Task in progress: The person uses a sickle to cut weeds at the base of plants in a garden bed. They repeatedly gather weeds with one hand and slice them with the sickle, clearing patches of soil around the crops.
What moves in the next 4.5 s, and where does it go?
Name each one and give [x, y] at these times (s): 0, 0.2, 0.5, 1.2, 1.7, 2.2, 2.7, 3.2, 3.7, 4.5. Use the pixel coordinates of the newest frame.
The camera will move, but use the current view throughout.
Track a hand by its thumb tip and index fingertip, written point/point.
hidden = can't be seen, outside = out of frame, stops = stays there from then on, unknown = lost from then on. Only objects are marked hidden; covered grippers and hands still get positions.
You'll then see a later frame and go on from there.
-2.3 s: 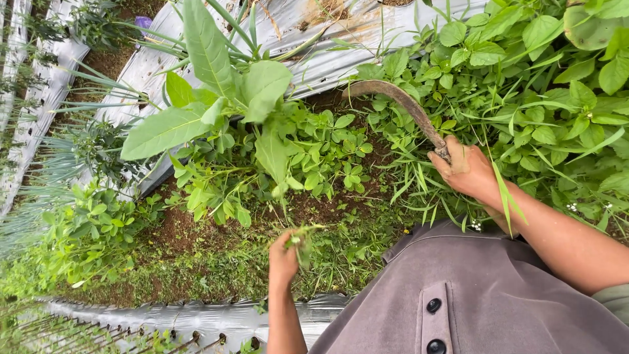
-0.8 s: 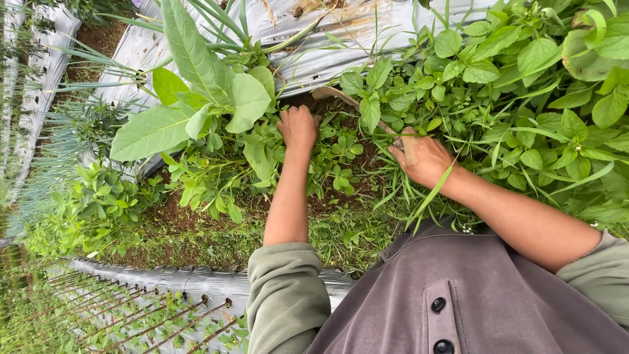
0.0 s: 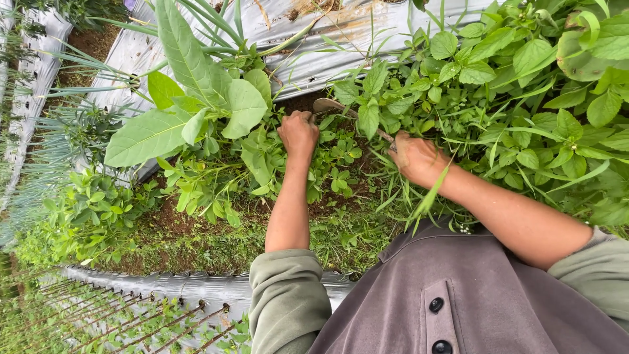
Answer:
curved sickle with wooden handle: [380, 132] [394, 128] [394, 132] [380, 135] [383, 138] [396, 138] [410, 132] [416, 134] [433, 141] [395, 150]
small tuft of weeds: hidden hidden hidden hidden [313, 125] [310, 120] [250, 187] hidden hidden hidden
left hand: [312, 119]/[313, 120] [301, 116]/[303, 118] [312, 132]/[309, 131] [307, 126]/[303, 118] [309, 135]/[314, 134] [297, 130]/[306, 125] [242, 184]/[257, 184] [339, 265]/[336, 251] [341, 121]/[333, 118] [325, 134]/[322, 131]
right hand: [391, 151]/[400, 150] [411, 154]/[420, 153] [413, 159]/[419, 156] [388, 154]/[399, 151] [398, 160]/[405, 158] [415, 163]/[420, 166] [427, 163]/[431, 175] [432, 164]/[438, 176] [432, 180]/[452, 178] [406, 177]/[412, 177]

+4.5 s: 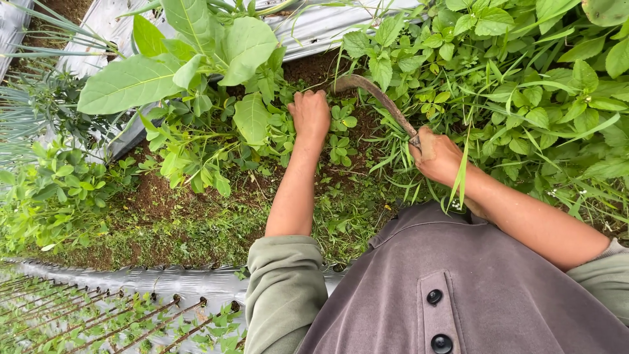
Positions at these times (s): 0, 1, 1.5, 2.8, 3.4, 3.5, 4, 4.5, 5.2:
curved sickle with wooden handle: [401, 118] [428, 119] [424, 123] [426, 114] [407, 114] [398, 114] [380, 115] [382, 110] [382, 117]
small bunch of pale weeds: [316, 90] [289, 116] [300, 150] hidden hidden hidden hidden hidden hidden
left hand: [325, 107]/[322, 104] [276, 125]/[278, 122] [289, 154]/[290, 144] [370, 157]/[373, 149] [317, 124]/[301, 102] [314, 123]/[297, 105] [323, 116]/[305, 112] [333, 112]/[304, 92] [323, 115]/[312, 117]
right hand: [412, 146]/[417, 147] [431, 149]/[442, 148] [429, 151]/[441, 149] [422, 140]/[440, 144] [410, 141]/[424, 140] [408, 142]/[414, 148] [388, 136]/[400, 133] [390, 134]/[400, 141] [394, 139]/[399, 148]

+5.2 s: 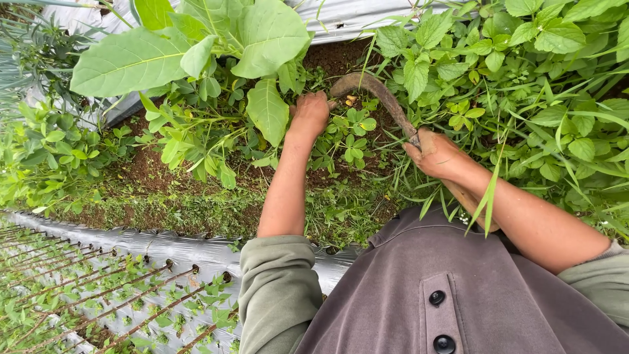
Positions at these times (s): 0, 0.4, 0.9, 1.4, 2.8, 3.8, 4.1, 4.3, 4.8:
curved sickle with wooden handle: [401, 118] [405, 123] [420, 117] [441, 121] [387, 106] [389, 117] [405, 114] [393, 106] [374, 112]
weed clump with soil on its roots: [328, 97] [328, 101] [316, 90] [258, 185] hidden hidden hidden hidden hidden
left hand: [335, 105]/[323, 106] [328, 104]/[326, 110] [304, 89]/[303, 92] [239, 179]/[256, 187] [306, 86]/[305, 88] [303, 95]/[306, 91] [308, 91]/[299, 92] [312, 103]/[293, 94] [301, 103]/[305, 109]
right hand: [411, 144]/[415, 153] [415, 156]/[422, 160] [419, 148]/[430, 150] [437, 153]/[451, 154] [389, 132]/[399, 138] [395, 153]/[406, 152] [415, 146]/[417, 151] [405, 137]/[404, 145] [385, 145]/[390, 143]

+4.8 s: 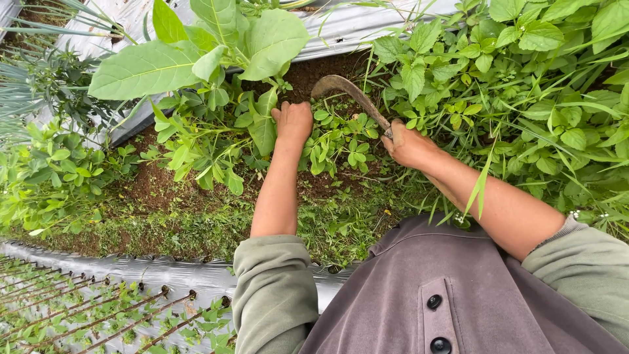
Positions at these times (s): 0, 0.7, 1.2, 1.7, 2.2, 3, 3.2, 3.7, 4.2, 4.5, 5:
curved sickle with wooden handle: [375, 114] [393, 119] [379, 118] [401, 119] [433, 121] [466, 141] [468, 147] [431, 157] [438, 198] [384, 185] [377, 175]
bunch of weeds with roots: [313, 104] [313, 102] [311, 102] [298, 77] [273, 226] hidden hidden hidden hidden hidden hidden
left hand: [304, 112]/[307, 118] [300, 104]/[304, 105] [298, 108]/[305, 111] [274, 96]/[274, 75] [272, 235]/[273, 242] [351, 171]/[346, 170] [298, 170]/[305, 175] [315, 132]/[307, 101] [295, 126]/[292, 110] [300, 121]/[298, 109] [322, 151]/[323, 144]
right hand: [387, 144]/[392, 144] [405, 149]/[413, 154] [389, 142]/[393, 148] [405, 145]/[416, 154] [426, 150]/[438, 154] [452, 167]/[465, 173] [453, 175]/[464, 184] [416, 183]/[426, 189] [430, 226]/[443, 232] [390, 211]/[400, 211] [374, 199]/[390, 201]

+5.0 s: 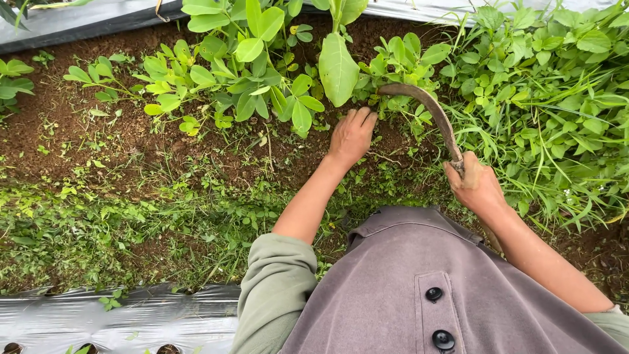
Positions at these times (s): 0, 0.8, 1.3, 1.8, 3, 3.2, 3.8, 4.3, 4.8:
curved sickle with wooden handle: [451, 146] [448, 175] [459, 179] [512, 177] [575, 166] [581, 165] [582, 174] [588, 178] [547, 149]
small green weed sprig: hidden hidden hidden hidden hidden hidden [422, 85] [410, 155] [397, 208]
left hand: [370, 124]/[375, 116] [337, 107]/[334, 101] [348, 110]/[356, 100] [331, 180]/[342, 188] [409, 81]/[419, 64] [428, 90]/[440, 76] [422, 96]/[422, 78] [418, 155]/[412, 165] [399, 214]/[400, 200]
right hand: [447, 168]/[455, 173] [446, 204]/[459, 200] [454, 208]/[464, 207] [490, 202]/[504, 211] [535, 192]/[553, 203] [539, 191]/[555, 201] [540, 198]/[551, 208] [546, 204]/[562, 212] [511, 187]/[516, 183]

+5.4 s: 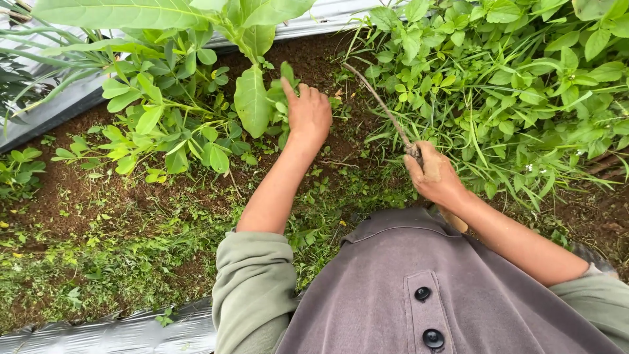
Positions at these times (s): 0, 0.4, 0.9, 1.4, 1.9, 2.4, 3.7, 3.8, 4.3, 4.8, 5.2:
curved sickle with wooden handle: [401, 132] [348, 99] [341, 73] [343, 80] stops
tuft of grass blades: hidden hidden [370, 43] [379, 36] [376, 44] [351, 115] hidden hidden hidden hidden hidden
broad-leaved weed plant: [403, 24] [403, 24] [403, 24] [403, 24] [403, 24] [403, 24] [403, 24] [407, 35] [376, 45] [385, 41] [378, 51]
left hand: [323, 107]/[317, 102] [326, 113]/[315, 102] [324, 114]/[320, 100] [321, 122]/[329, 108] [323, 125]/[329, 113] [364, 144]/[362, 138] [386, 84]/[389, 63] [382, 80]/[389, 57] [387, 75]/[384, 69] [386, 72]/[383, 61] [376, 72]/[377, 64]
right hand: [408, 159]/[410, 154] [357, 127]/[366, 119] [345, 99]/[356, 85] [382, 46]/[384, 30] [371, 40]/[370, 47] [360, 132]/[359, 132] [438, 118]/[427, 106] [437, 118]/[429, 108] [435, 138]/[425, 131] [441, 151]/[432, 145] [448, 147]/[440, 143]

